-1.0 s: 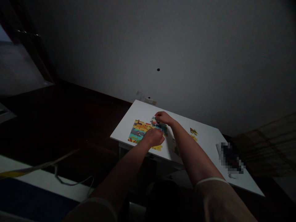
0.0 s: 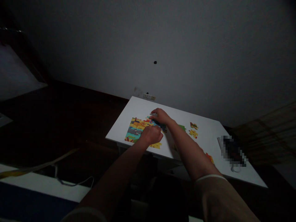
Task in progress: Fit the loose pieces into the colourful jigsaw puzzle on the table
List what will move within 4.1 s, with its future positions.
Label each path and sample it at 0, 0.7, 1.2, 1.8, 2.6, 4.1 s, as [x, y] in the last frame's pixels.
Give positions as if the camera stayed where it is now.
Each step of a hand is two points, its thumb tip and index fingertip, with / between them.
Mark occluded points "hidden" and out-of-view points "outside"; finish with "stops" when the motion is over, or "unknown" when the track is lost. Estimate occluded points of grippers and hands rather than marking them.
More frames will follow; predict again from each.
left hand: [160, 133]/[158, 132] [161, 133]/[159, 132] [166, 134]/[165, 133] [177, 138]/[179, 131] [179, 137]/[180, 130] [174, 136]/[174, 133]
right hand: [152, 116]/[152, 114] [205, 146]/[200, 143] [215, 147]/[210, 146] [213, 146]/[208, 147] [210, 147]/[205, 147] [209, 146]/[205, 147]

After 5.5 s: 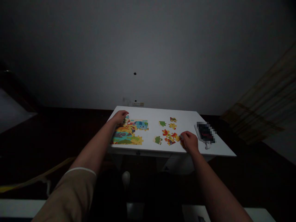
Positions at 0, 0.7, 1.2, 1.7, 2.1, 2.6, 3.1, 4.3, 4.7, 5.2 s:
left hand: [128, 117]/[129, 115] [128, 118]/[130, 116] [128, 118]/[130, 117] [128, 122]/[130, 118] [126, 122]/[130, 117] [128, 122]/[130, 120] [137, 125]/[134, 120] [137, 124]/[134, 119] [136, 124]/[134, 119] [135, 122]/[134, 120]

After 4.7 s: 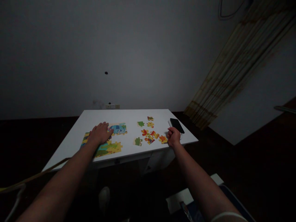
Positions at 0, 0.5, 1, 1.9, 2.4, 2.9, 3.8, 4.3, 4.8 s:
yellow and brown puzzle piece: [150, 119] [150, 119] [150, 119] [150, 119] [150, 118] [150, 119] [132, 118] [125, 124] [127, 124]
left hand: [112, 129]/[109, 124] [110, 128]/[109, 126] [111, 130]/[109, 130] [111, 130]/[107, 137] [111, 130]/[107, 137] stops
right hand: [170, 127]/[171, 130] [166, 128]/[167, 130] [164, 129]/[163, 130] [159, 120]/[162, 118] [151, 122]/[148, 118] [150, 121]/[150, 117] [134, 118]/[134, 113] [128, 123]/[129, 119] [129, 124]/[130, 121]

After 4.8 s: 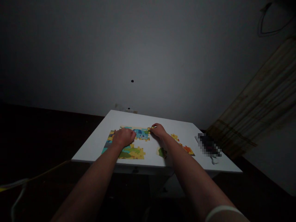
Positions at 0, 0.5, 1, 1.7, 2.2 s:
yellow and brown puzzle piece: [150, 129] [150, 130] [151, 129] [152, 136] [153, 136]
left hand: [133, 132]/[130, 137] [133, 132]/[130, 137] [137, 136]/[136, 134] [135, 133]/[131, 137] [135, 133]/[131, 139]
right hand: [150, 130]/[151, 127] [149, 130]/[151, 128] [150, 128]/[153, 127] [150, 135]/[151, 135] [156, 131]/[156, 133]

